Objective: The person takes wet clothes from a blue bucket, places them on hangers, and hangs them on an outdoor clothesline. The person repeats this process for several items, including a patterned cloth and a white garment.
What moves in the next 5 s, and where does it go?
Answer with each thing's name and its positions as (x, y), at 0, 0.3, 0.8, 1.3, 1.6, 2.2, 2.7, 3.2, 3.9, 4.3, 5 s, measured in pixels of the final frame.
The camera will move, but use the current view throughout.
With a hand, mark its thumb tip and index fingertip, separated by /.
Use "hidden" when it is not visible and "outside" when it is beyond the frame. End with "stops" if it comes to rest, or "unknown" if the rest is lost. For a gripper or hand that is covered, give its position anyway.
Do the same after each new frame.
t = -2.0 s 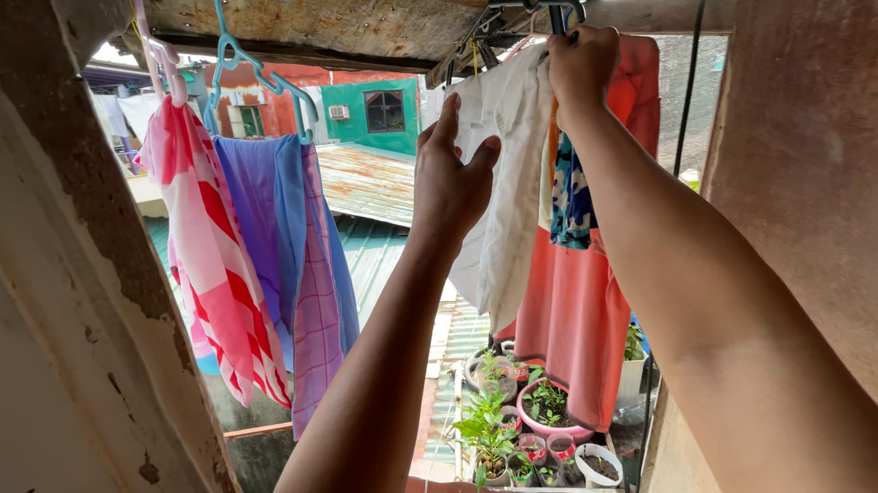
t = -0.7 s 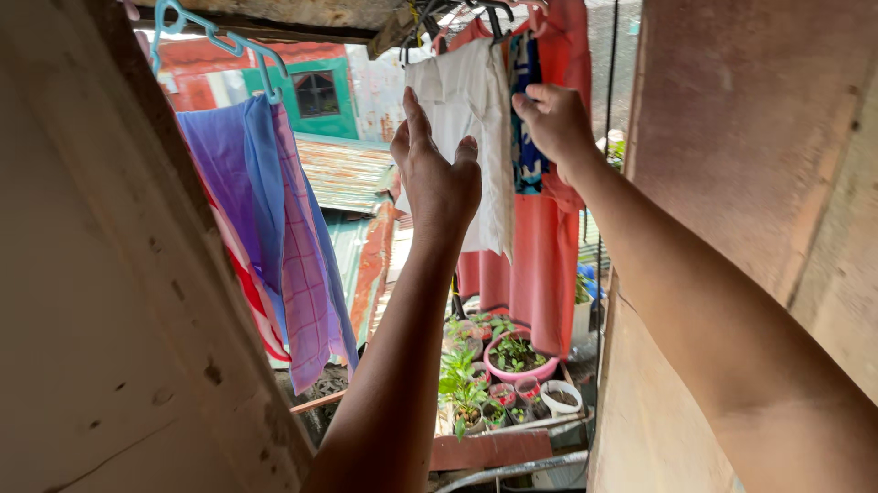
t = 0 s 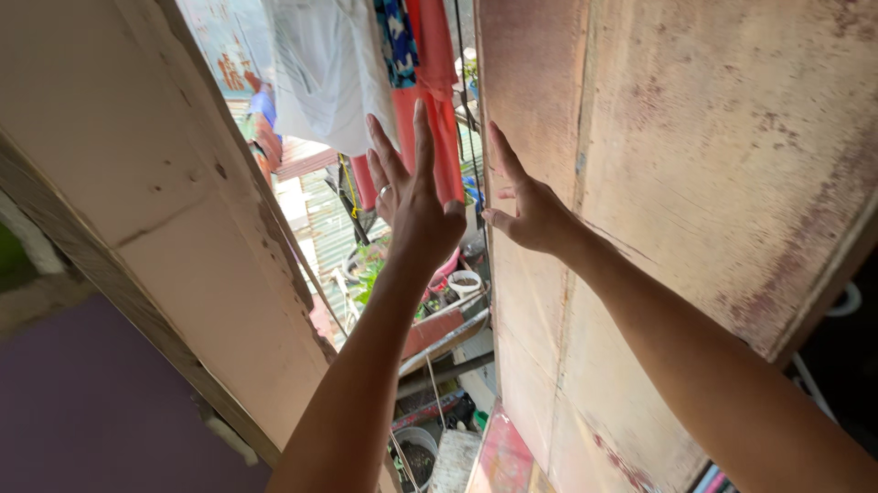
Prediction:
left hand: (445, 209)/(419, 106) (516, 334)/(487, 251) outside outside outside outside outside outside outside outside outside
right hand: (485, 213)/(499, 118) (518, 322)/(550, 242) outside/(559, 464) outside outside outside outside outside outside outside outside

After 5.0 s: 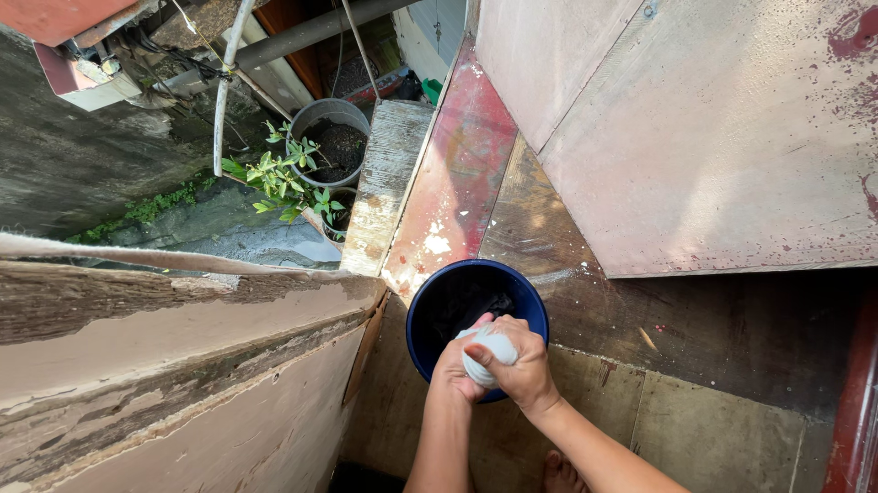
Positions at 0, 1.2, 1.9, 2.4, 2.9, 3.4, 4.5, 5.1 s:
white striped cloth: (487, 355) hidden (498, 328) (514, 352) (653, 434) hidden hidden hidden
left hand: (486, 325)/(489, 315) (507, 341)/(512, 345) (473, 321)/(473, 305) (513, 348)/(504, 325) (502, 369)/(501, 332) outside/(416, 372) unknown
right hand: (468, 348)/(477, 343) (441, 390)/(452, 383) (543, 337)/(535, 318) (549, 356)/(549, 330) (741, 453)/(790, 360) unknown

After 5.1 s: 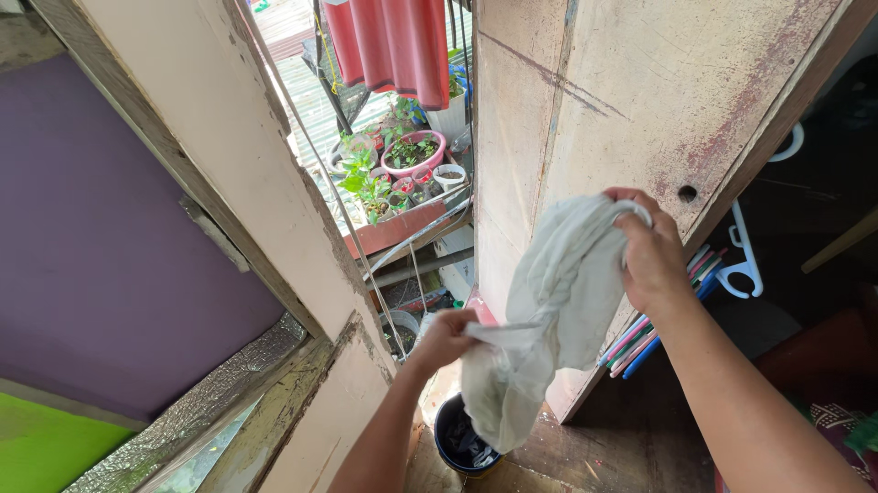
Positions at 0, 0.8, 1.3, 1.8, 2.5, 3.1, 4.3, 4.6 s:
white striped cloth: (542, 312) (511, 340) (524, 362) (520, 334) (522, 339) (506, 290) (512, 305) (512, 278)
left hand: (485, 337)/(490, 333) (447, 286)/(440, 268) (494, 347)/(529, 321) (456, 255)/(460, 243) (484, 241)/(476, 234) (428, 251)/(415, 243) (499, 266)/(473, 220) (515, 245)/(480, 201)
right hand: (618, 218)/(605, 199) (553, 337)/(564, 319) (544, 290)/(531, 280) (563, 276)/(557, 256) (537, 300)/(538, 286) (591, 206)/(582, 190) (563, 202)/(547, 197) (564, 247)/(559, 235)

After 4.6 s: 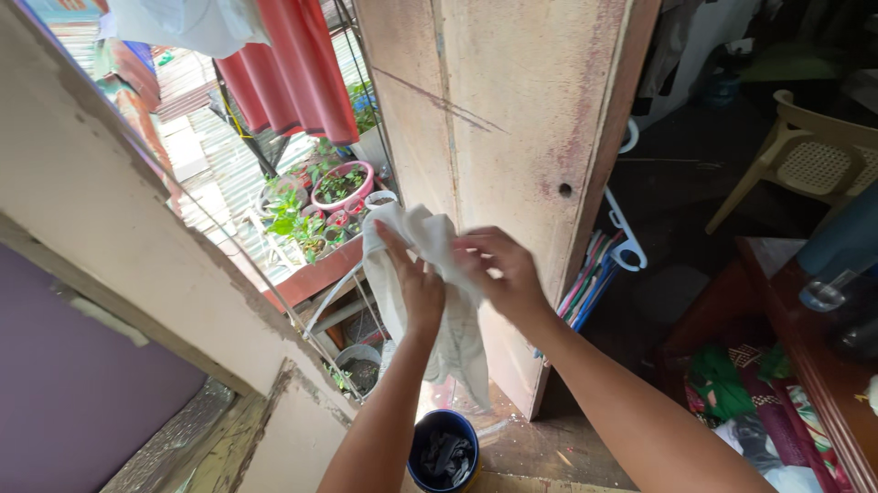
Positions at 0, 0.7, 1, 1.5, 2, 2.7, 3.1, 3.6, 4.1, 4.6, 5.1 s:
white striped cloth: (428, 294) (453, 336) (457, 333) (465, 330) (485, 368) (439, 348) (398, 338) (420, 329) (423, 301) (438, 344) (448, 343)
dark blue plastic hanger: (593, 294) (588, 304) (606, 307) (628, 283) (603, 321) (487, 275) (459, 233) (382, 202) (390, 202) (406, 235) (397, 241)
left hand: (432, 261)/(388, 226) (428, 292)/(432, 279) (430, 293)/(437, 280) (439, 291)/(452, 278) (454, 303)/(461, 300) (376, 268)/(381, 263) (340, 265)/(342, 257) (431, 269)/(429, 242) (415, 182)/(403, 160) (480, 261)/(448, 267) (458, 263)/(437, 265)
right hand: (462, 258)/(457, 247) (576, 310)/(579, 320) (593, 302)/(591, 309) (618, 282)/(616, 287) (572, 297)/(570, 302) (534, 291)/(552, 270) (528, 256)/(529, 259) (478, 238)/(482, 237) (471, 248)/(485, 239) (489, 239)/(501, 236) (489, 248)/(484, 248)

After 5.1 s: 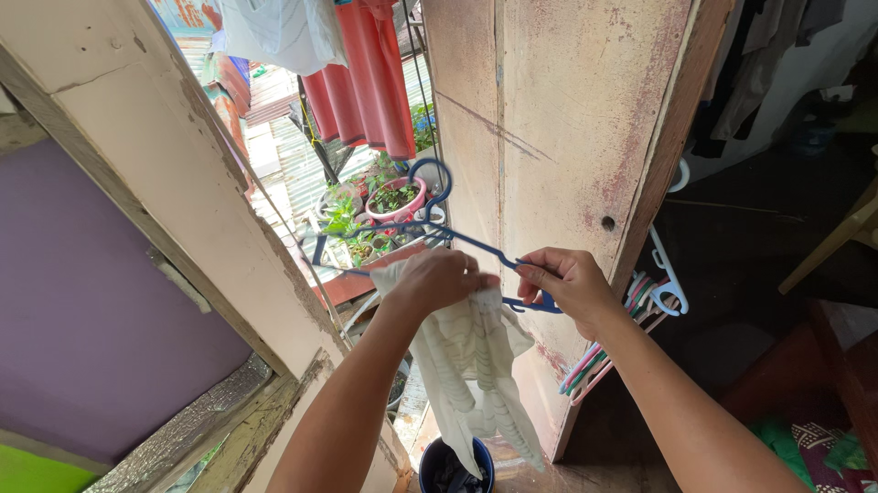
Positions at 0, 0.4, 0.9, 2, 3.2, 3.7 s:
white striped cloth: (469, 359) (476, 368) (483, 366) (460, 304) (501, 330) (469, 308)
dark blue plastic hanger: (432, 252) (451, 264) (470, 252) (437, 331) (448, 197) (496, 175)
left hand: (489, 283)/(469, 282) (414, 348)/(429, 321) (465, 313)/(486, 289) (388, 178)/(407, 169) (473, 286)/(461, 277) (352, 189)/(364, 198)
right hand: (520, 272)/(515, 271) (561, 265)/(555, 261) (592, 241)/(593, 242) (557, 289)/(559, 289) (528, 220)/(523, 229) (596, 216)/(594, 217)

